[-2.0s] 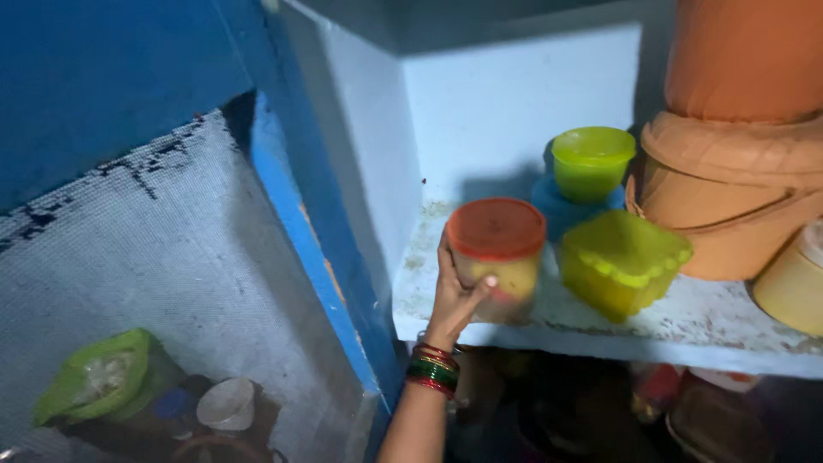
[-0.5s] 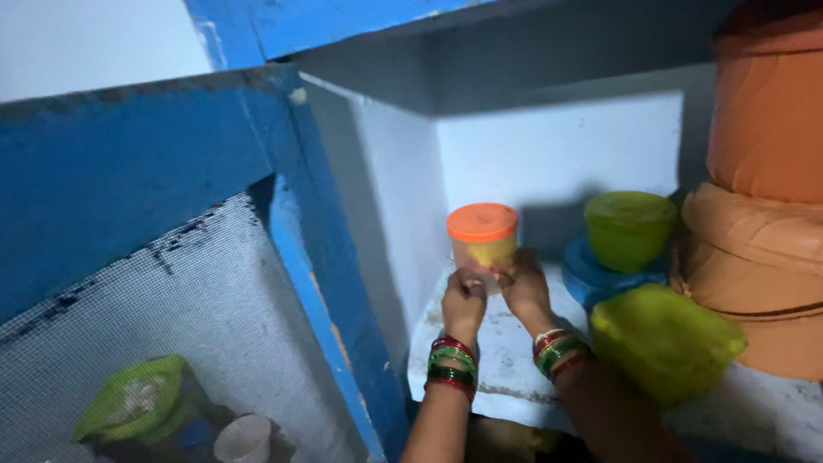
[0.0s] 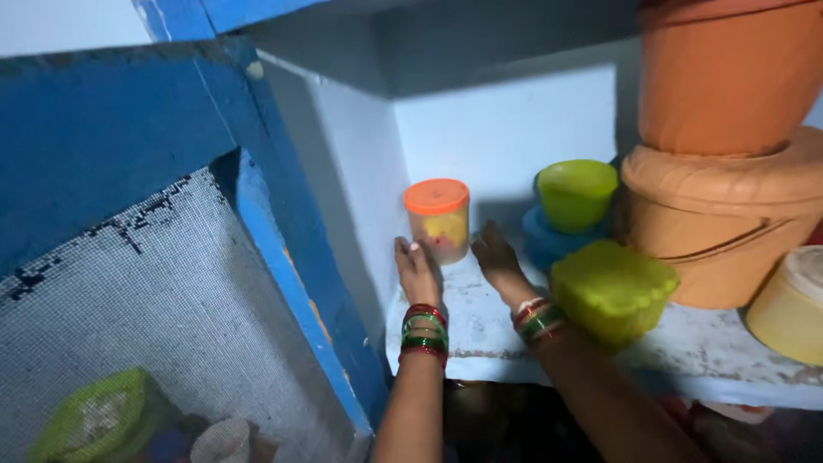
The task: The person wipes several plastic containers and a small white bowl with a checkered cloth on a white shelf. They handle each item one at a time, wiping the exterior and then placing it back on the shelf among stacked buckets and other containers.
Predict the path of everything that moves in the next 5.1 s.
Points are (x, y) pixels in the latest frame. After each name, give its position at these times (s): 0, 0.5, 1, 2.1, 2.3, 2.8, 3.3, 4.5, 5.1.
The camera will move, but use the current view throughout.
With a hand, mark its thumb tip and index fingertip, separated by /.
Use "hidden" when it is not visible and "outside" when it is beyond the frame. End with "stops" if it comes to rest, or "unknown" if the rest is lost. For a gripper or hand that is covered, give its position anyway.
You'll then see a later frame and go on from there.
square yellow-green container: (613, 292) (606, 292) (592, 283) (620, 289) (609, 305) (634, 302) (617, 295) (576, 279) (559, 271)
blue and white checkered cloth: hidden hidden hidden (715, 322) (630, 289) (691, 301) (672, 338) (643, 310) (613, 325)
left hand: (414, 244)/(397, 238) (479, 257)/(477, 242) (612, 333)/(526, 246) (621, 350)/(557, 261) (624, 353)/(577, 270) (618, 361)/(576, 269) (621, 356)/(571, 269) (531, 282)/(516, 254) (503, 274)/(540, 256)
right hand: (471, 243)/(485, 222) (601, 313)/(659, 285) (645, 384)/(649, 371) (744, 326)/outside (628, 315)/(643, 254) (701, 302)/(725, 243) (695, 344)/(674, 288) (642, 329)/(688, 293) (602, 346)/(647, 319)

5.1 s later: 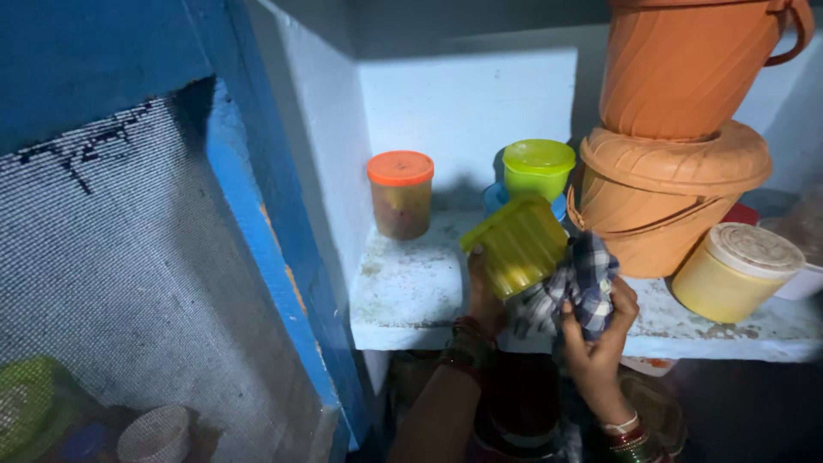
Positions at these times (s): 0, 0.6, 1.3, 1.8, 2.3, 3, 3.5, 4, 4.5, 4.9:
square yellow-green container: (517, 246) (540, 255) (563, 264) (565, 263) (562, 263) (495, 236) (508, 236) (512, 239) (441, 151) (400, 145)
blue and white checkered cloth: (577, 289) (572, 302) (629, 308) (623, 325) (611, 326) (586, 287) (617, 288) stops
left hand: (475, 244)/(507, 227) (562, 299)/(509, 219) (572, 318)/(533, 233) (570, 311)/(532, 231) (569, 312)/(527, 228) (529, 265)/(440, 236) (535, 267)/(445, 232) (473, 250)/(459, 219) (424, 263)/(411, 244) (422, 269)/(413, 245)
right hand: (567, 309)/(608, 283) (601, 304)/(595, 266) (683, 294)/(679, 257) (671, 314)/(643, 274) (662, 323)/(631, 286) (557, 290)/(562, 263) (521, 302)/(563, 232) (518, 280)/(560, 201) (442, 179)/(493, 122) (410, 163)/(430, 120)

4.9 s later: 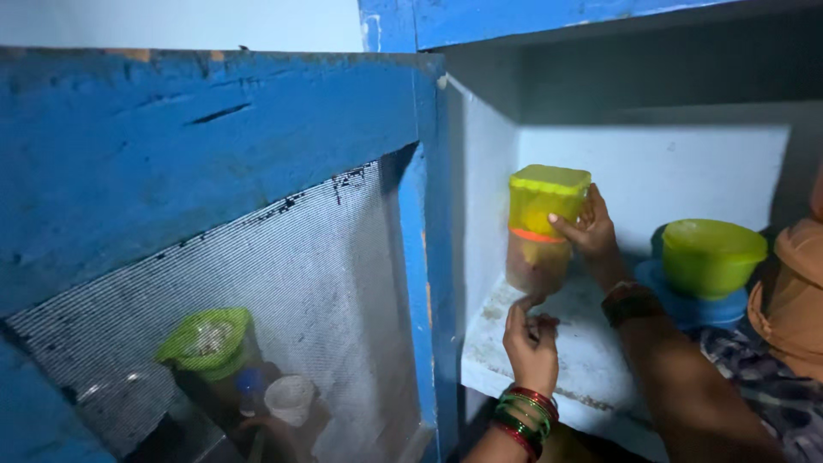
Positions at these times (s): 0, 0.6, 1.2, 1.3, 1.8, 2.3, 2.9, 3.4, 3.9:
round lime-green lidded container: (711, 257) (711, 257) (711, 257) (711, 257) (704, 250) (674, 291) (641, 339) (796, 391) (798, 419)
blue and white checkered cloth: (765, 386) (765, 386) (765, 386) (765, 386) (765, 386) (765, 386) (812, 438) outside outside
left hand: (545, 323)/(541, 298) (543, 316)/(540, 295) (543, 319)/(541, 299) (545, 320)/(544, 299) (556, 321)/(555, 303) (585, 324)/(576, 301) (665, 386)/(599, 288) (803, 460)/(753, 330) outside/(795, 352)
right hand: (554, 218)/(585, 180) (552, 238)/(549, 219) (596, 222)/(597, 210) (641, 223)/(649, 209) (679, 265)/(694, 243) (686, 317)/(699, 310) (690, 386)/(719, 346) outside (818, 451)/outside

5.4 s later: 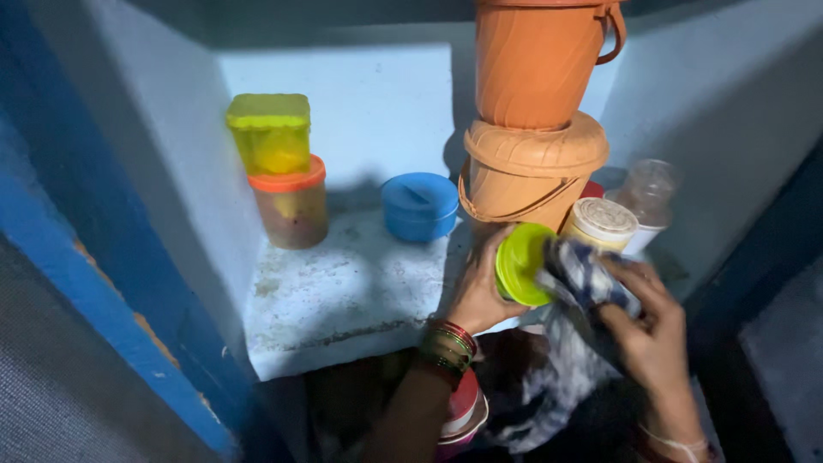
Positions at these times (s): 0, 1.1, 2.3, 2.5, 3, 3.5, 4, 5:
round lime-green lidded container: (525, 265) (489, 248) (474, 243) (471, 240) (480, 244) (403, 206) (319, 89) (269, 78)
blue and white checkered cloth: (579, 309) (503, 335) (542, 345) stops
left hand: (532, 305)/(507, 226) (497, 273)/(452, 228) (472, 267)/(443, 230) (445, 264)/(436, 226) (424, 260)/(435, 239) (361, 223)/(357, 202) (298, 119)/(273, 87) (313, 149)/(280, 120)
right hand: (606, 314)/(601, 268) (542, 317)/(532, 301) (473, 307)/(523, 216) (462, 295)/(522, 212) (461, 283)/(538, 215) (402, 225)/(424, 174) (316, 108)/(350, 64) (307, 152)/(296, 114)

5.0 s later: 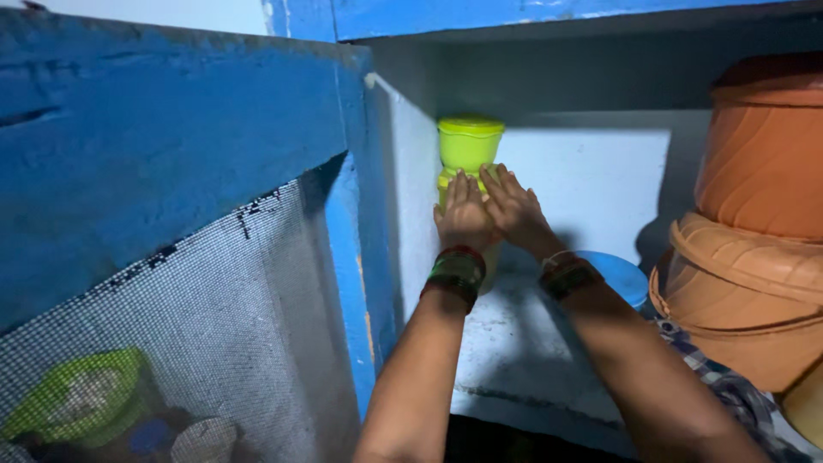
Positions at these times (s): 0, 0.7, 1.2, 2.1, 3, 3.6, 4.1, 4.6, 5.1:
round blue lidded container: (610, 283) (610, 283) (610, 283) (600, 279) (681, 368) (699, 384) (702, 380) (692, 387) (668, 353)
blue and white checkered cloth: (720, 386) (647, 369) (723, 418) (683, 388) (784, 419) (762, 388) (710, 375) (723, 367) (788, 452)
left hand: (493, 202)/(471, 174) (582, 280)/(563, 251) (665, 313)/(662, 288) (620, 303)/(580, 271) (664, 434)/(651, 358) (679, 454)/(671, 387) (679, 447)/(655, 341) (682, 457)/(669, 362) (649, 407)/(614, 330)
right hand: (487, 204)/(486, 171) (646, 323)/(651, 314) (644, 384)/(680, 350) (673, 376)/(700, 364) (818, 430)/(819, 417) (746, 437)/(767, 395) (703, 424)/(703, 371) (749, 432)/(736, 374) outside

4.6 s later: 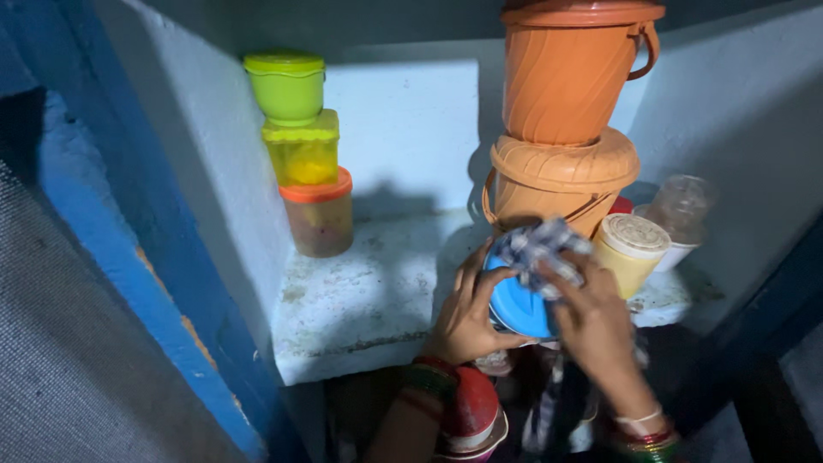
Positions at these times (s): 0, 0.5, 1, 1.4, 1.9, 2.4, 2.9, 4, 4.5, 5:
round blue lidded container: (529, 288) (508, 265) (501, 258) (459, 238) (337, 245) (348, 251) (349, 244) (388, 269) (400, 239) (386, 222)
blue and white checkered cloth: (547, 261) (592, 310) (519, 357) (529, 325) (477, 224) (448, 245) (493, 287) (535, 291) (518, 281) (506, 279)
left hand: (531, 343)/(510, 271) (502, 313)/(466, 255) (500, 315)/(455, 255) (478, 287)/(415, 249) (377, 273)/(302, 270) (395, 280)/(319, 274) (401, 276)/(317, 263) (420, 289)/(358, 259) (395, 282)/(348, 248) (406, 292)/(396, 268)
right hand: (569, 306)/(555, 265) (591, 343)/(591, 322) (530, 330)/(519, 318) (511, 312)/(514, 282) (488, 234)/(477, 202) (422, 241)/(417, 228) (393, 278)/(392, 260) (456, 283)/(452, 256) (415, 266)/(429, 218) (415, 233)/(421, 214)

